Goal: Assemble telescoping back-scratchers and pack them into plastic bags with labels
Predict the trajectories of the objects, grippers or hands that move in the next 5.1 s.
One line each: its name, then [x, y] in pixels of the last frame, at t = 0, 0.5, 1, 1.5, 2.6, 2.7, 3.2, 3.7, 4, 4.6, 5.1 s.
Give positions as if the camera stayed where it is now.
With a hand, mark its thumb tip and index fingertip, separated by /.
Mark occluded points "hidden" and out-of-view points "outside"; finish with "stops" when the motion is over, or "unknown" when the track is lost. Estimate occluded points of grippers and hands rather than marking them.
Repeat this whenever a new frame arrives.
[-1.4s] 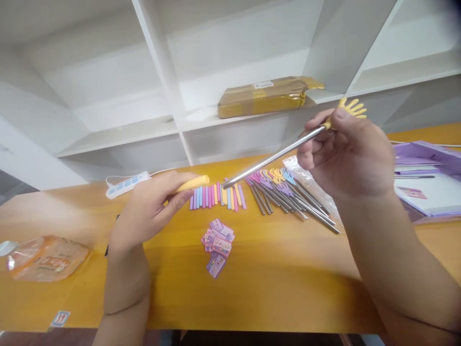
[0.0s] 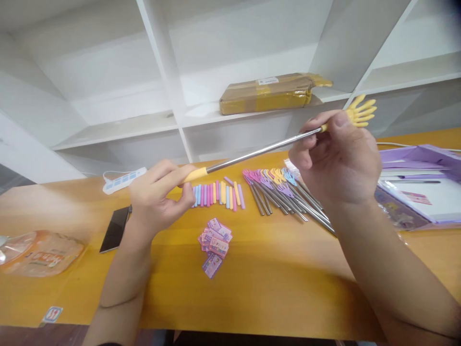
telescoping back-scratcher with yellow claw: [288, 141] [284, 148] [257, 152] [252, 150] [245, 149] [246, 148] [252, 145] [250, 150] [244, 156] stops
yellow handle grip: [190, 177] [193, 181] [175, 172] [177, 167] [178, 165] [177, 164] [180, 160] [183, 162] [189, 164] [196, 165] [197, 168]
left hand: [185, 181]/[201, 174] [184, 185]/[201, 179] [166, 179]/[183, 172] [170, 173]/[179, 165] [178, 170]/[184, 160] [176, 171]/[183, 160] [180, 163]/[187, 156] [182, 166]/[190, 160] [186, 167]/[195, 160] [195, 169]/[201, 164] [198, 173]/[199, 167]
right hand: [328, 114]/[307, 131] [314, 126]/[293, 142] [293, 148]/[293, 120] [294, 143]/[285, 135] [285, 140]/[275, 140] [289, 139]/[280, 138] [302, 135]/[292, 133] [298, 140]/[287, 140] [285, 147]/[274, 149] [278, 152]/[263, 153] [272, 150]/[267, 152]

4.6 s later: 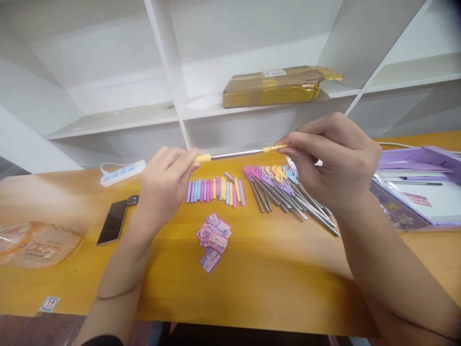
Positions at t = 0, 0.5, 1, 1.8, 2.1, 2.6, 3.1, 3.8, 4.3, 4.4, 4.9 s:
telescoping back-scratcher with yellow claw: [249, 153] [250, 151] [267, 164] [252, 185] [254, 184] [254, 190] [256, 192] [232, 169] [224, 175] [224, 174] [232, 142]
yellow handle grip: [197, 159] [198, 162] [229, 187] [250, 208] [250, 208] [250, 210] [251, 212] [206, 171] [179, 163] [175, 161] [158, 155]
left hand: [196, 162]/[202, 158] [199, 167]/[200, 161] [236, 190]/[232, 195] [253, 214]/[247, 217] [253, 215]/[248, 217] [254, 215]/[248, 218] [254, 215]/[250, 218] [203, 173]/[209, 174] [184, 179]/[190, 186] [184, 181]/[190, 187] [148, 159]/[153, 163]
right hand: [286, 147]/[270, 148] [278, 145]/[272, 147] [282, 143]/[278, 148] [236, 174]/[256, 189] [238, 175]/[258, 189] [238, 179]/[256, 194] [243, 180]/[257, 197] [254, 167]/[244, 168] [253, 166]/[242, 173] [250, 165]/[243, 173] [306, 123]/[301, 127]

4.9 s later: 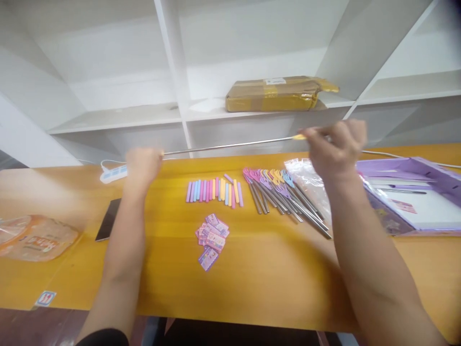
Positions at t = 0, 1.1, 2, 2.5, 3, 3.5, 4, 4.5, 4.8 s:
telescoping back-scratcher with yellow claw: [234, 145] [251, 140] [251, 133] [247, 134] [230, 162] [222, 173] [222, 175] [224, 172] [240, 143]
yellow handle grip: [161, 155] [145, 154] [126, 152] [125, 153] hidden hidden hidden hidden [154, 156]
left hand: [152, 158]/[156, 162] [138, 158]/[141, 164] [121, 153]/[122, 161] [118, 153]/[120, 164] [183, 170]/[187, 174] [192, 178]/[197, 182] [194, 179]/[196, 184] [193, 179]/[196, 182] [153, 160]/[154, 163]
right hand: [305, 130]/[299, 134] [359, 129]/[373, 123] unknown

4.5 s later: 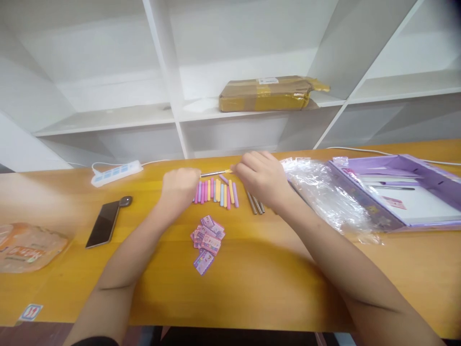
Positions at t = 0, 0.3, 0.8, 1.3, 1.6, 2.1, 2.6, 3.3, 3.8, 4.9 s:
telescoping back-scratcher with yellow claw: [218, 173] [234, 144] [237, 141] [244, 141] [248, 138] [249, 138] [219, 171] [217, 180] [217, 180] [230, 138]
yellow handle grip: hidden [146, 158] [138, 155] [141, 156] [141, 155] [147, 155] hidden hidden hidden [128, 149]
left hand: [186, 180]/[190, 184] [145, 162]/[147, 165] [133, 160]/[135, 165] [135, 160]/[140, 165] [134, 159]/[138, 165] [143, 159]/[145, 165] [177, 178]/[180, 184] [182, 183]/[185, 190] [183, 183]/[185, 190] [127, 155]/[127, 159]
right hand: [240, 164]/[240, 172] [307, 128]/[312, 141] [328, 132]/[333, 127] [339, 129]/[352, 118] [343, 130]/[358, 118] [348, 124]/[350, 118] [250, 170]/[245, 180] [234, 178]/[246, 184] [233, 181]/[245, 187] [325, 121]/[315, 127]

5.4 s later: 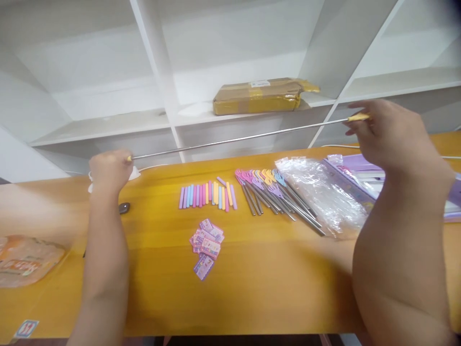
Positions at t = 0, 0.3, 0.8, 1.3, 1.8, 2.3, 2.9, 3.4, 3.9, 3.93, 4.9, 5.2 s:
telescoping back-scratcher with yellow claw: [241, 138] [243, 143] [248, 145] [241, 139] [214, 175] [203, 179] [214, 190] [213, 191] [236, 211] [234, 219] [216, 230] [248, 206]
yellow handle grip: [129, 159] [132, 158] [138, 161] [133, 158] hidden hidden hidden hidden [225, 229] [221, 244] [212, 275] [232, 228]
clear plastic sleeve bag: hidden hidden hidden hidden hidden hidden [328, 201] [334, 198] [263, 210] [256, 211] [200, 276] [204, 262]
left hand: [129, 163]/[123, 168] [131, 163]/[126, 168] [135, 164]/[135, 170] [128, 162]/[128, 168] [184, 183]/[188, 189] [191, 183]/[178, 195] [205, 192]/[194, 200] [205, 191]/[199, 198] [240, 232]/[238, 233] [240, 236]/[238, 238] [231, 259]/[225, 267] [221, 246]/[217, 251]
right hand: [354, 123]/[345, 108] [346, 130]/[364, 113] [362, 135]/[364, 137] [345, 128]/[350, 126] [246, 176]/[241, 182] [262, 176]/[266, 179] [317, 190]/[332, 184] [347, 177]/[347, 178] unknown

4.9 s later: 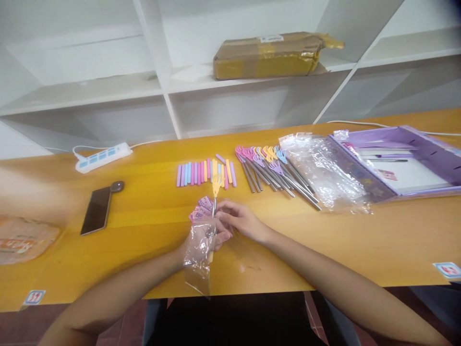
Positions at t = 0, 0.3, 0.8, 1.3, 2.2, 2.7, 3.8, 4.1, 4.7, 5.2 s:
telescoping back-scratcher with yellow claw: [215, 207] [249, 182] [228, 202] [222, 209] [195, 194] [177, 197] [179, 199] [176, 199] [176, 192] [180, 194]
yellow handle grip: [212, 248] [232, 205] hidden hidden [220, 201] [210, 201] [213, 214] [202, 214] stops
clear plastic sleeve bag: [200, 250] [204, 237] [168, 199] [177, 203] [159, 194] [159, 194] [166, 193] [171, 196] [175, 192] [178, 192]
left hand: [231, 233]/[224, 240] [221, 221]/[216, 227] [179, 187]/[177, 193] [190, 194]/[189, 199] [187, 193]/[186, 196] [193, 197]/[194, 202] [195, 203]/[196, 205] [215, 217]/[213, 226] [209, 211]/[209, 218] [216, 217]/[210, 228]
right hand: [215, 215]/[216, 216] [244, 187]/[238, 193] [237, 204]/[231, 204] [229, 208]/[237, 221] [227, 204]/[235, 215] [226, 208]/[226, 217] [227, 219]/[226, 225] [221, 223]/[219, 218] [223, 236]/[216, 230] [226, 227]/[222, 227]

